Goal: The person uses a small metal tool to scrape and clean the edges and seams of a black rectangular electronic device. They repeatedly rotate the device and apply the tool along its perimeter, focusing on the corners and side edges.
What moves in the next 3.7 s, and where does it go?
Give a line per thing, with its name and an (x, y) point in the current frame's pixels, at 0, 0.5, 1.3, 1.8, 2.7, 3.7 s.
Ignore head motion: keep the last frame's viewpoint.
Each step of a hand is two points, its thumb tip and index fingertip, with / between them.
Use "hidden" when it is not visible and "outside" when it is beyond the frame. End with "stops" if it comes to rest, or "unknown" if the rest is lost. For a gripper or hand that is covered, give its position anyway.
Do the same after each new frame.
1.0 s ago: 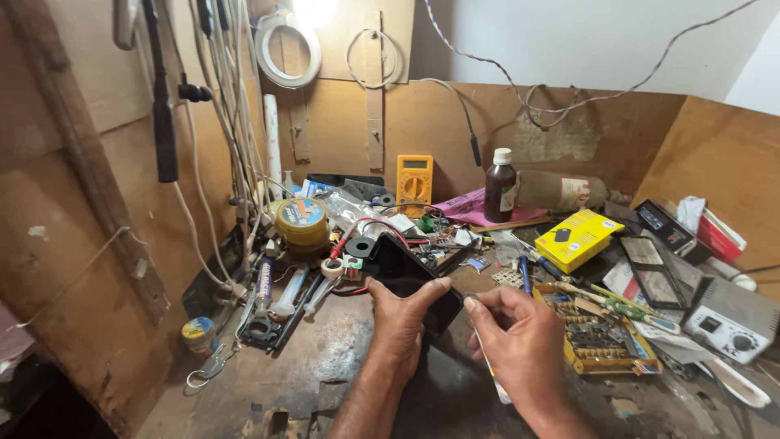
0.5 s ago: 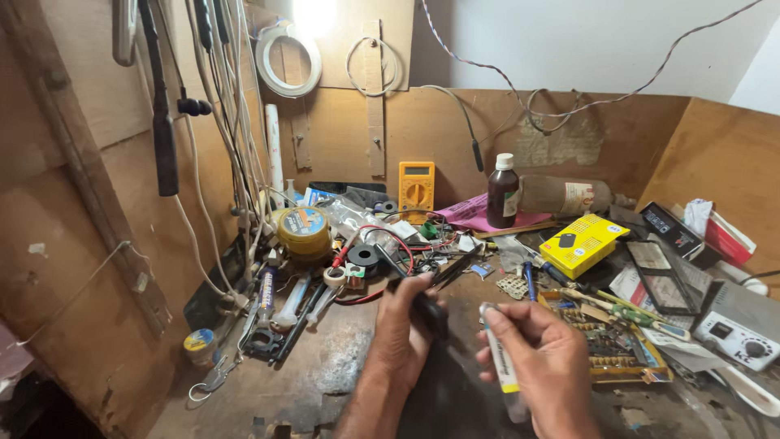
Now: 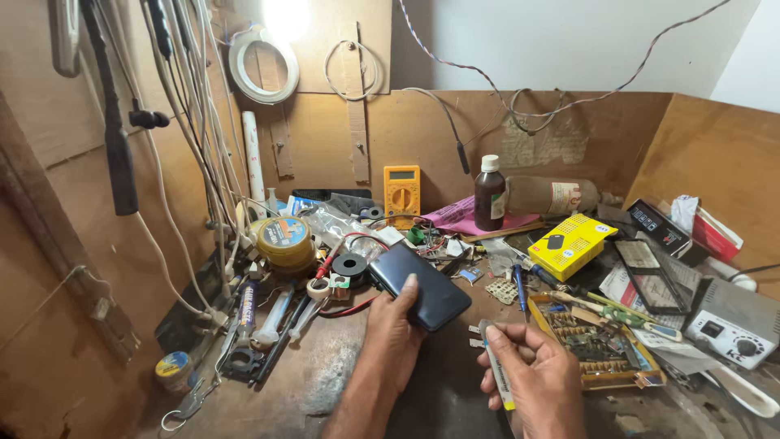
black smartphone: (419, 287) (432, 280) (431, 298) stops
small metal blade tool with yellow end: (497, 366) (497, 372) (491, 373) (480, 357) (487, 361) (460, 336)
left hand: (411, 276)/(423, 275) (424, 278)/(430, 265) (426, 269)/(436, 277) (427, 272)/(404, 252) (428, 272)/(410, 254) (427, 272)/(413, 251)
right hand: (491, 328)/(489, 333) (486, 335)/(487, 337) (479, 338)/(480, 336) (469, 338)/(473, 333) (469, 338)/(473, 337) (453, 328)/(459, 329)

